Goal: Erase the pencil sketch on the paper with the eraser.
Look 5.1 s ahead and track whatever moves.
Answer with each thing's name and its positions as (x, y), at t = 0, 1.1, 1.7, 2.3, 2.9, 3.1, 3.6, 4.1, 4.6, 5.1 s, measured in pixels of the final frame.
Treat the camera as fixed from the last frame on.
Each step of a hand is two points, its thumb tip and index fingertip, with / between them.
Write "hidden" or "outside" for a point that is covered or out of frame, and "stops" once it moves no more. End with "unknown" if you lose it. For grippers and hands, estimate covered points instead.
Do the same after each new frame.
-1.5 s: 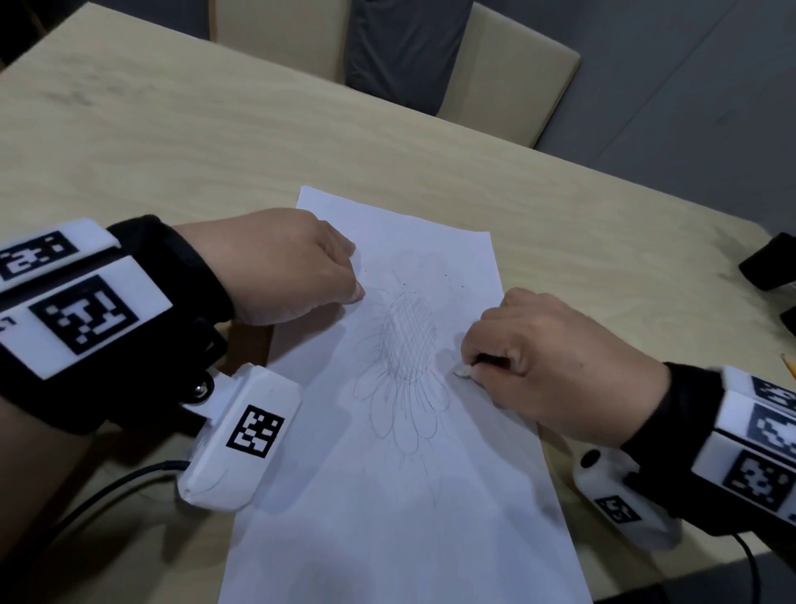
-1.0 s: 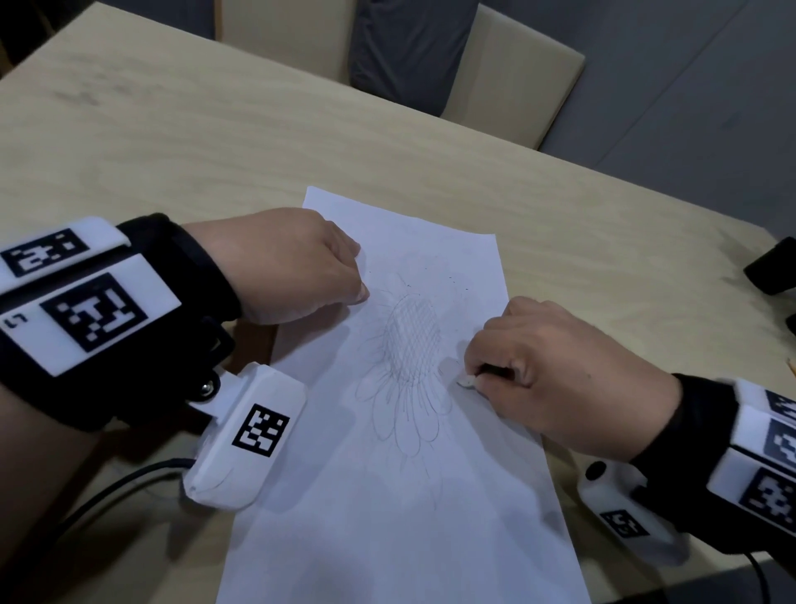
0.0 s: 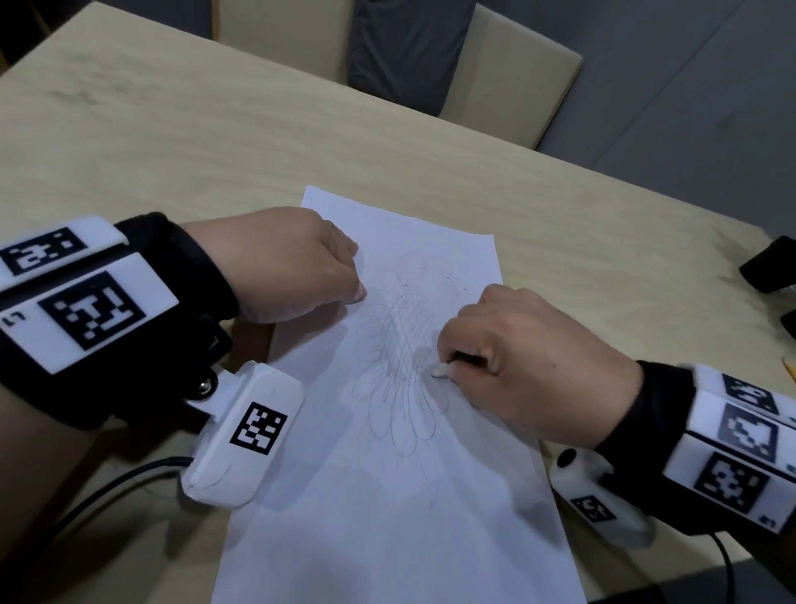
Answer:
small white eraser: (440, 370) (465, 383) (446, 353) (462, 378) (468, 359) (466, 394) (470, 402) (470, 408) (453, 380) (449, 384)
right hand: (466, 361)/(468, 375) (492, 375)/(495, 390) (473, 345)/(470, 361) (487, 369)/(490, 384) (489, 354)/(493, 367) (490, 384)/(492, 399) (494, 391)/(495, 407) (491, 399)/(496, 416) (474, 374)/(476, 388) (469, 375)/(469, 388)

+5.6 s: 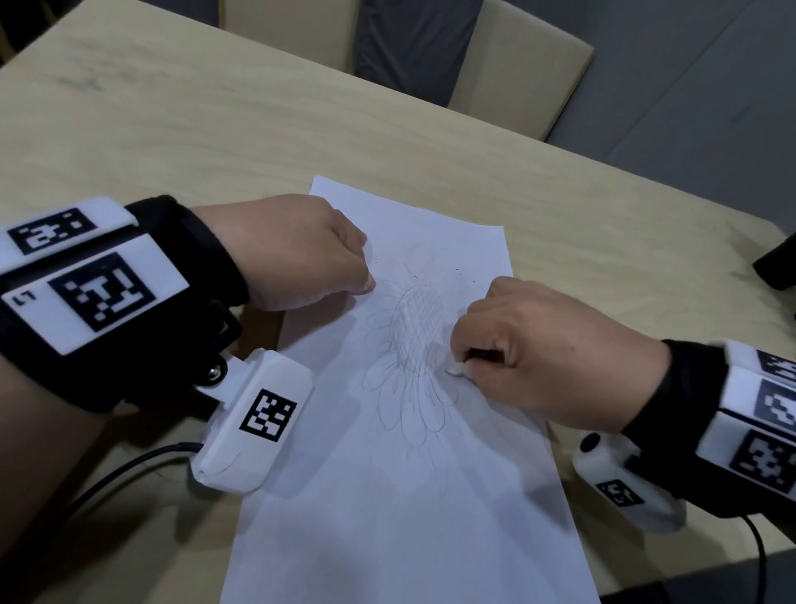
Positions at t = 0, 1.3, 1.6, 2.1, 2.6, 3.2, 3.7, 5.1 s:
small white eraser: (455, 367) (463, 379) (465, 380) (468, 386) (436, 361) (437, 379) (445, 398) (460, 397)
left hand: (378, 279)/(343, 299) (386, 286)/(355, 315) (384, 284)/(352, 312) (381, 283)/(346, 304) (370, 278)/(328, 293) (376, 283)/(353, 302) (374, 280)/(345, 297) (379, 278)/(350, 296)
right hand: (476, 357)/(479, 373) (489, 372)/(489, 388) (491, 374)/(495, 389) (499, 379)/(501, 394) (462, 353)/(463, 368) (468, 369)/(464, 384) (478, 388)/(475, 402) (494, 388)/(494, 404)

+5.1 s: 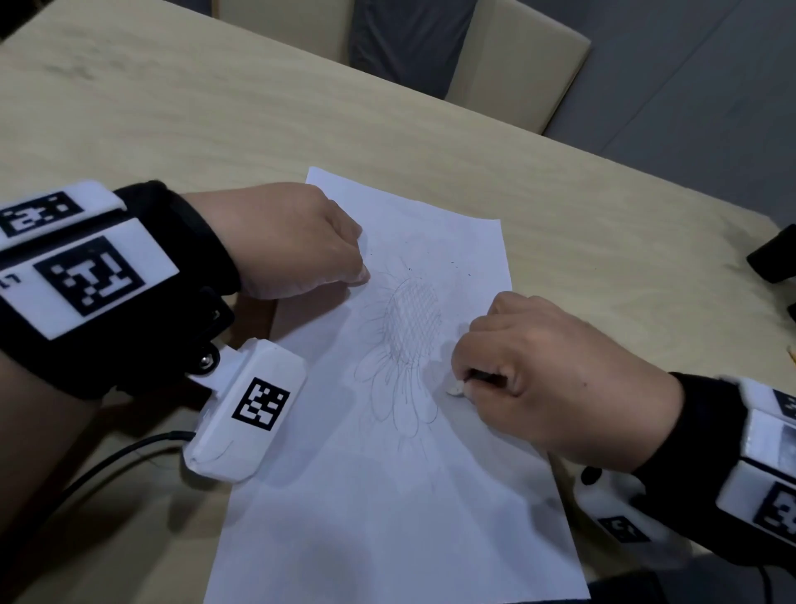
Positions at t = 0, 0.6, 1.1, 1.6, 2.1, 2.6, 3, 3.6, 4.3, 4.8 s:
small white eraser: (455, 387) (452, 388) (443, 369) (435, 354) (437, 373) (445, 371) (455, 387) (459, 412) (452, 400) (455, 413)
right hand: (489, 379)/(488, 395) (480, 381)/(477, 395) (472, 362)/(469, 376) (462, 347)/(463, 360) (468, 361)/(471, 373) (474, 359)/(476, 372) (488, 380)/(487, 394) (487, 404)/(488, 417) (482, 394)/(482, 407) (481, 405)/(479, 419)

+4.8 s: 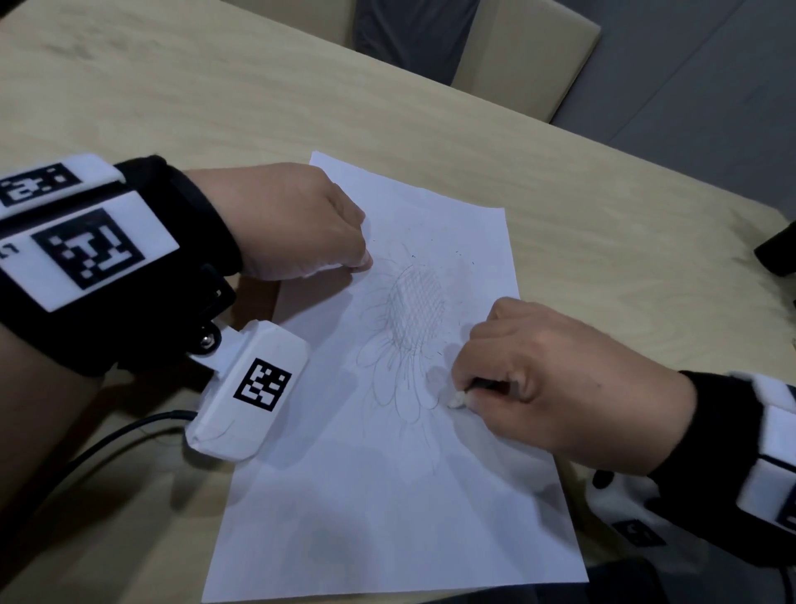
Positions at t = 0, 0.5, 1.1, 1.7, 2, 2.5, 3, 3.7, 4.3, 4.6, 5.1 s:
small white eraser: (456, 399) (442, 374) (439, 356) (446, 401) (445, 397) (448, 397) (432, 403) (444, 402) (427, 394) (428, 401) (419, 354)
left hand: (370, 254)/(352, 268) (369, 253)/(355, 267) (369, 253)/(361, 274) (370, 255)/(357, 272) (371, 255)/(355, 273) (375, 255)/(352, 266) (370, 254)/(356, 272) (375, 256)/(360, 273) (374, 255)/(371, 280) (377, 258)/(366, 275) (377, 258)/(360, 280)
right hand: (482, 392)/(480, 405) (474, 370)/(472, 383) (468, 355)/(468, 365) (477, 392)/(473, 403) (473, 390)/(473, 403) (479, 394)/(475, 405) (464, 392)/(460, 407) (473, 394)/(471, 404) (458, 387)/(455, 398) (458, 395)/(458, 408) (447, 348)/(451, 361)

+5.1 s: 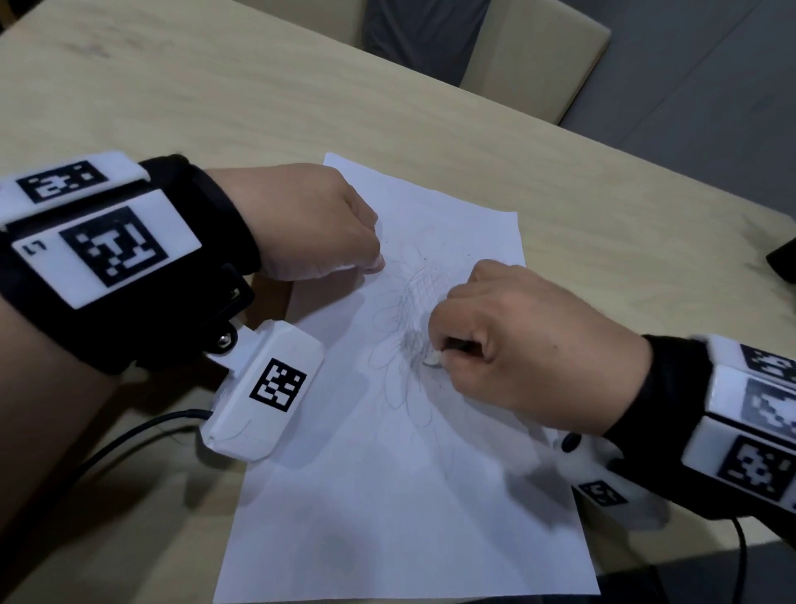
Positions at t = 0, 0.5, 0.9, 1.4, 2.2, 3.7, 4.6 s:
small white eraser: (432, 356) (435, 398) (432, 383) (444, 391) (441, 349) (428, 356) (414, 379)
left hand: (391, 260)/(373, 282) (387, 258)/(367, 284) (386, 260)/(355, 282) (391, 263)/(371, 287) (389, 261)/(358, 283) (387, 260)/(372, 280) (389, 259)/(370, 286)
right hand: (460, 351)/(463, 364) (465, 390)/(467, 403) (462, 374)/(466, 390) (475, 380)/(476, 394) (473, 343)/(478, 356) (452, 352)/(458, 363) (435, 367)/(443, 380)

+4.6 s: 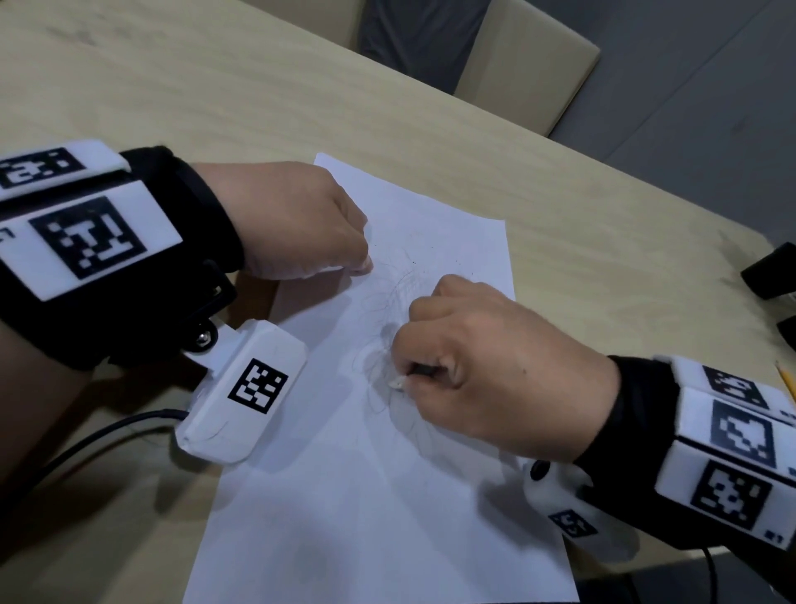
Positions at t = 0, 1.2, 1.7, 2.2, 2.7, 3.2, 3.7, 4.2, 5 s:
small white eraser: (398, 382) (398, 383) (400, 400) (412, 432) (403, 420) (394, 406) (425, 412) (422, 402) (411, 402)
left hand: (376, 261)/(357, 288) (376, 261)/(363, 276) (372, 262)/(362, 275) (373, 263)/(364, 279) (375, 264)/(361, 273) (372, 262)/(359, 272) (374, 263)/(361, 274) (373, 263)/(362, 274) (374, 265)/(360, 282)
right hand: (419, 371)/(427, 384) (426, 374)/(442, 387) (420, 390)/(444, 404) (435, 416)/(445, 429) (428, 406)/(446, 420) (420, 399)/(431, 408) (447, 404)/(459, 416) (446, 398)/(451, 409) (431, 391)/(442, 403)

